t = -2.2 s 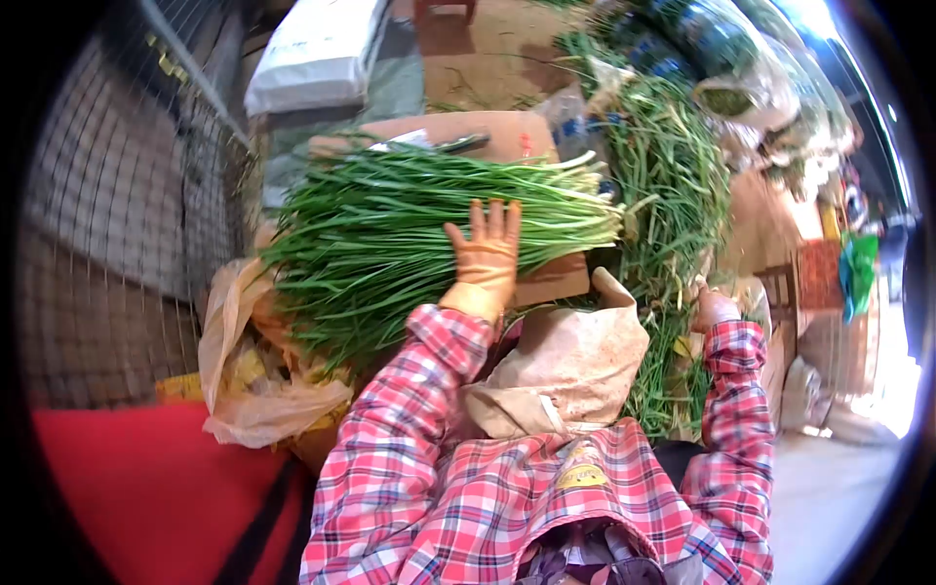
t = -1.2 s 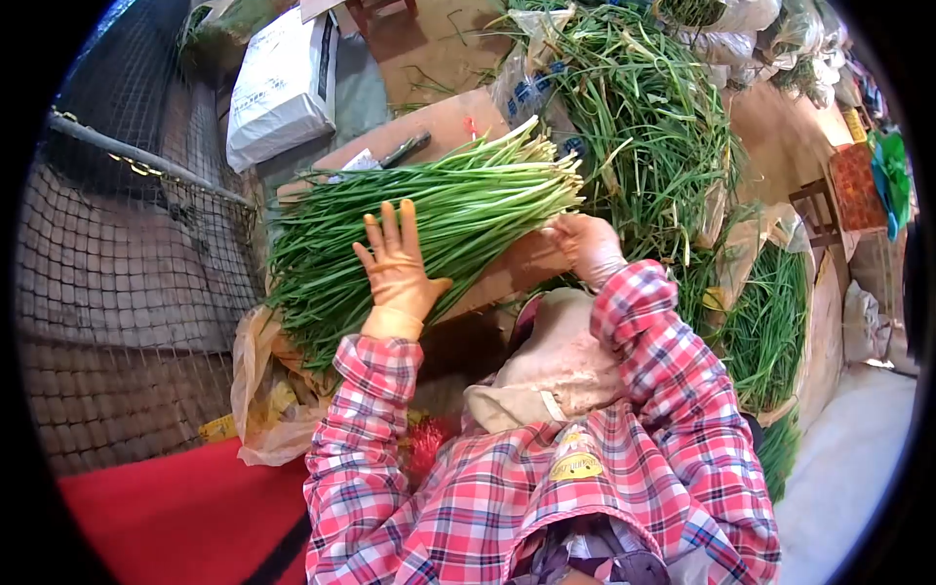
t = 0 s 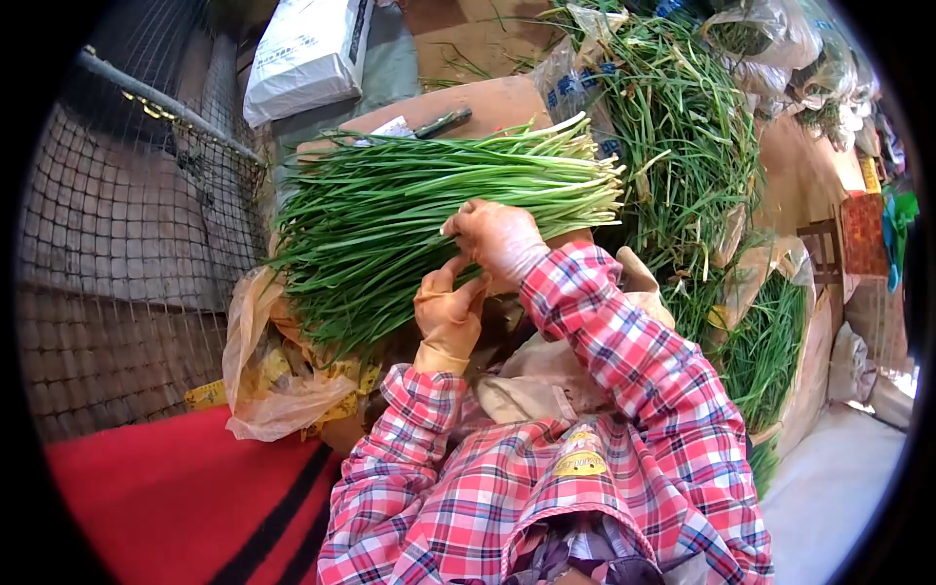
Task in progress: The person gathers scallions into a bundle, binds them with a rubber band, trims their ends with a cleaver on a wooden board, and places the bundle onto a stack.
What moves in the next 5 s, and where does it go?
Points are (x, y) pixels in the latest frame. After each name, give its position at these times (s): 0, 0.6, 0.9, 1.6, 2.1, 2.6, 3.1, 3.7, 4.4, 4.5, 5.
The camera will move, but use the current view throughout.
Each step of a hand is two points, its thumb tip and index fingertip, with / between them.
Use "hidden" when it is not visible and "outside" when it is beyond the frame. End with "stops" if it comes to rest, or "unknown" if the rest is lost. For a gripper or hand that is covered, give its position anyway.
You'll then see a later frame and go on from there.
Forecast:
bundle of green scallions: (431, 202) (431, 202) (431, 202) (431, 202) (431, 202) (431, 202) (431, 202) (431, 202) (445, 211) (445, 212) (436, 227)
red binding band: (509, 117) (509, 117) hidden hidden hidden (496, 264) (501, 253) (508, 240) hidden hidden hidden
left hand: (483, 288)/(488, 276) (457, 280)/(460, 268) (457, 276)/(461, 266) (468, 277)/(475, 268) (456, 272)/(460, 262) (456, 272)/(460, 264) (463, 274)/(466, 267) (522, 260)/(528, 173) (503, 134)/(508, 115) (514, 120)/(518, 112) (518, 175)/(524, 159)
right hand: (463, 247)/(457, 234) (430, 236)/(442, 229) (476, 178)/(468, 190) (498, 233)/(486, 231) (469, 228)/(475, 220) (454, 226)/(461, 221) (636, 231)/(634, 239) (523, 269)/(523, 268) (514, 178)/(512, 174) (520, 181)/(516, 175) (529, 199)/(534, 197)

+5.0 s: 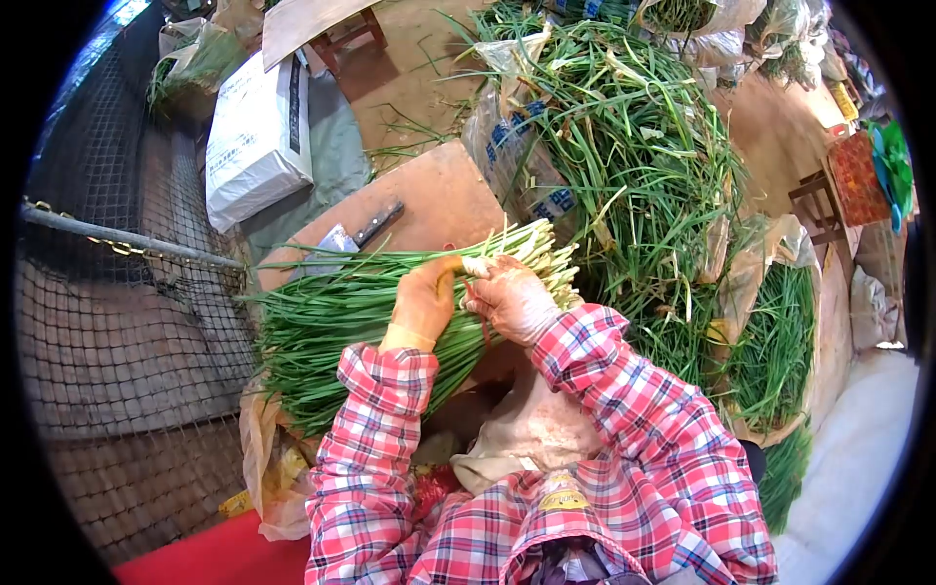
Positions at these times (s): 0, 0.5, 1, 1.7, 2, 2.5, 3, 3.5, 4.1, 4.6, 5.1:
bundle of green scallions: (409, 310) (412, 312) (425, 320) (427, 340) (426, 342) (429, 344) (431, 346) (433, 337) (441, 327) (433, 345) (431, 351)
red binding band: hidden hidden (490, 343) (495, 343) (485, 323) (479, 323) (479, 324) (467, 284) hidden hidden (455, 327)
left hand: (454, 277)/(456, 257) (456, 282)/(454, 258) (455, 283)/(458, 266) (457, 292)/(455, 280) (451, 284)/(430, 268) (464, 292)/(462, 286) (457, 299)/(467, 292) (461, 288)/(445, 285) (461, 280)/(449, 276) (460, 284)/(449, 280) (459, 294)/(457, 278)
right hand: (468, 304)/(474, 298) (473, 316)/(469, 303) (495, 336)/(496, 329) (485, 336)/(490, 327) (483, 339)/(490, 327) (489, 352)/(496, 334) (489, 347)/(492, 326) (487, 339)/(492, 324) (479, 343)/(482, 328) (489, 350)/(489, 338) (457, 347)/(466, 335)

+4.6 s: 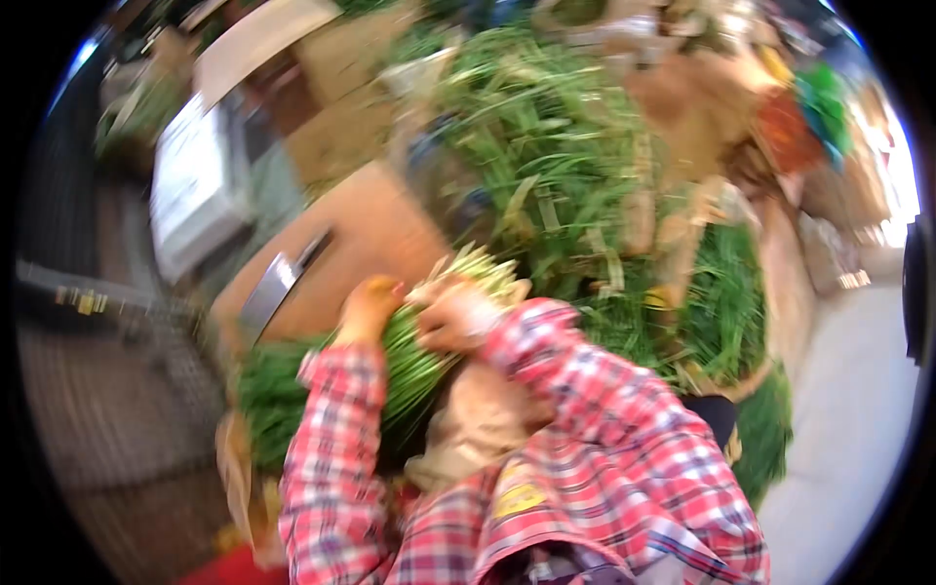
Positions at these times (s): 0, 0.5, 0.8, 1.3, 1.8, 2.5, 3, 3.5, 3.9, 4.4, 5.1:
bundle of green scallions: (388, 358) (371, 368) (375, 368) (377, 367) (379, 369) (382, 369) (376, 369) (367, 360) (392, 353) (376, 313) (324, 346)
red binding band: hidden (396, 331) (433, 341) (439, 340) (438, 341) (442, 343) (415, 328) (408, 328) hidden hidden (349, 336)
left hand: (397, 293)/(388, 291) (397, 302)/(394, 288) (401, 301)/(393, 294) (401, 299)/(390, 298) (399, 303)/(393, 298) (399, 290)/(404, 294) (383, 298)/(384, 296) (384, 326)/(379, 330) (404, 330)/(391, 316) (404, 336)/(374, 279) (364, 352)/(327, 283)
right hand: (427, 344)/(426, 334) (396, 345)/(404, 333) (399, 312)/(407, 317) (415, 331)/(419, 325) (411, 316)/(417, 315) (407, 306)/(418, 308) (441, 354)/(391, 279) (442, 332)/(402, 285) (398, 321)/(404, 315) (376, 329)/(373, 334) (391, 199)/(379, 179)

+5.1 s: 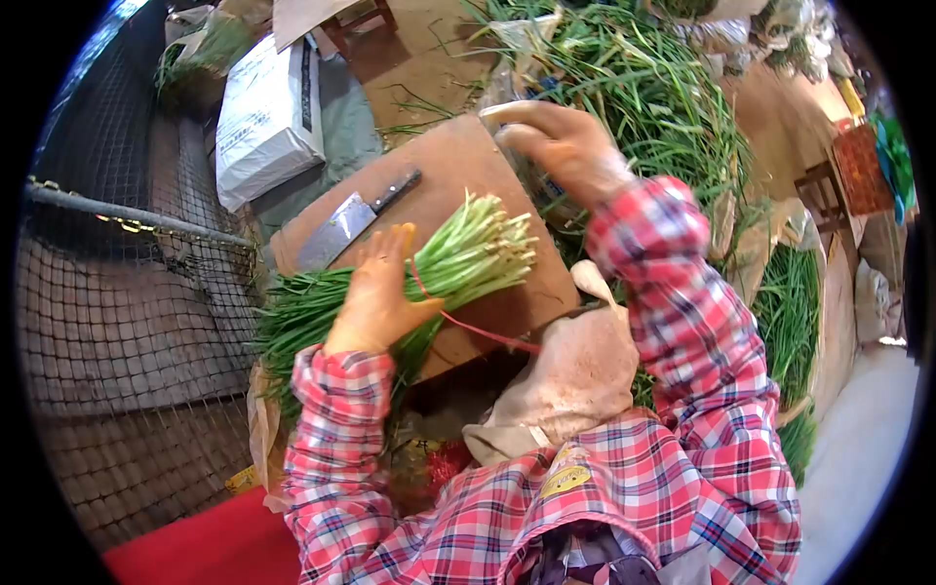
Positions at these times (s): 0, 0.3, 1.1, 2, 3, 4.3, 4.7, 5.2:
bundle of green scallions: (392, 292) (368, 299) (429, 282) (414, 284) (386, 292) (391, 328) (326, 425) (804, 304)
red binding band: (423, 285) (467, 333) (498, 321) (499, 307) (430, 262) (443, 331) hidden (894, 256)
cleaver with dark handle: (357, 216) (360, 217) (582, 240) (508, 232) (497, 205) (399, 202) stops
left hand: (435, 305)/(408, 225) (469, 301)/(443, 232) (509, 287)/(476, 199) (504, 269)/(480, 219) (431, 293)/(390, 238) (455, 341)/(431, 286) (145, 553)/(54, 390) (903, 295)/(883, 201)
right hand: (506, 143)/(492, 121) (413, 207)/(383, 172) (622, 320)/(627, 272) (540, 278)/(549, 272) (525, 256)/(535, 251) (664, 321)/(666, 282) (803, 389)/(822, 346) (801, 436)/(888, 365)

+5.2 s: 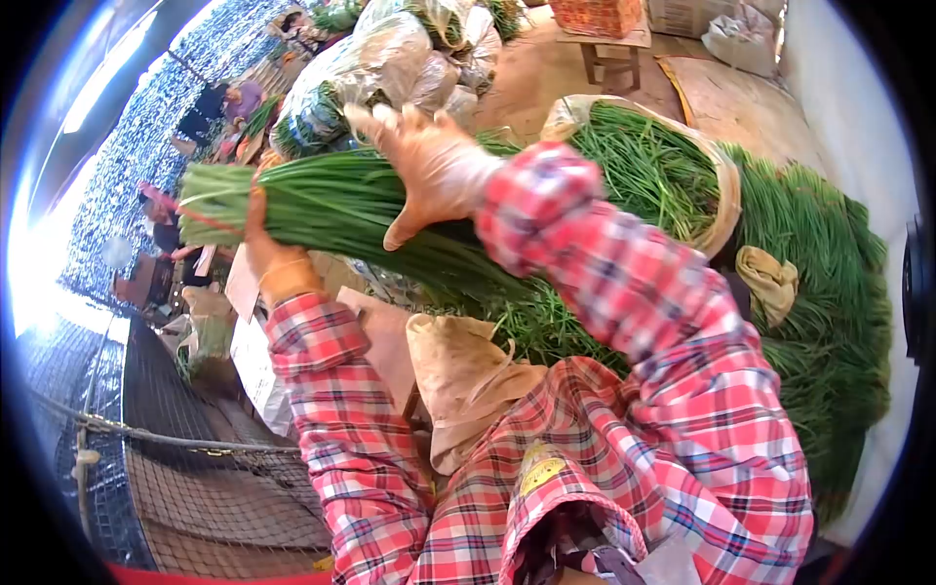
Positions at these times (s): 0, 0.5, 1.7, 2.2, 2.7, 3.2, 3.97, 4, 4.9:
bundle of green scallions: (344, 212) (410, 225) (405, 282) (405, 285) (402, 275) (423, 268) (415, 273) (416, 274) (423, 269)
red binding band: (252, 197) (295, 196) (298, 334) (315, 315) (297, 334) (305, 339) stops
left hand: (259, 188)/(264, 180) (339, 240)/(343, 211) (320, 318)/(331, 301) (346, 311)/(352, 295) (324, 323)/(332, 305) (328, 327)/(337, 305) stops
right hand: (401, 234)/(375, 118) (439, 221)/(417, 194) (525, 255)/(530, 263) (442, 282)/(466, 284) (551, 248)/(553, 250) (528, 231)/(525, 244) (507, 269)/(511, 274) (500, 274)/(507, 270) (569, 358)/(574, 351)

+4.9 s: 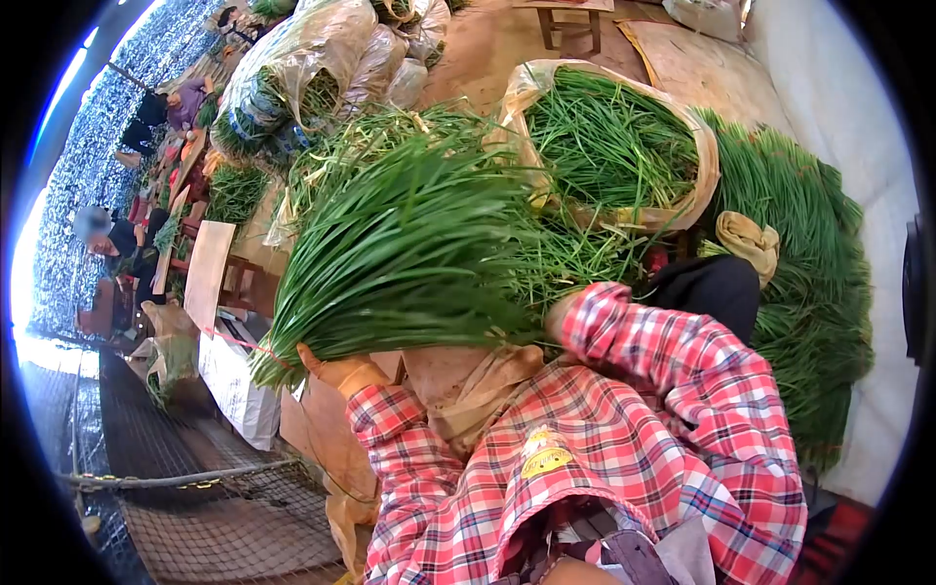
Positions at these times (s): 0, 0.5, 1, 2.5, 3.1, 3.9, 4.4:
bundle of green scallions: (392, 263) (386, 260) (382, 268) (842, 469) (771, 453) (822, 443) (747, 483)
red binding band: (278, 358) (264, 339) (310, 263) (828, 431) (755, 437) (813, 447) (705, 484)
left hand: (299, 346)/(303, 313) (295, 337)/(302, 302) (344, 299)/(327, 271) (577, 276)/(583, 232) (573, 284)/(573, 245) (535, 305)/(533, 277) (537, 309)/(533, 285)
right hand: (559, 341)/(561, 332) (511, 322)/(495, 315) (588, 231)/(585, 205) (838, 466)/(856, 431) (762, 470)/(733, 474) (824, 456)/(812, 461) (725, 485)/(727, 513)

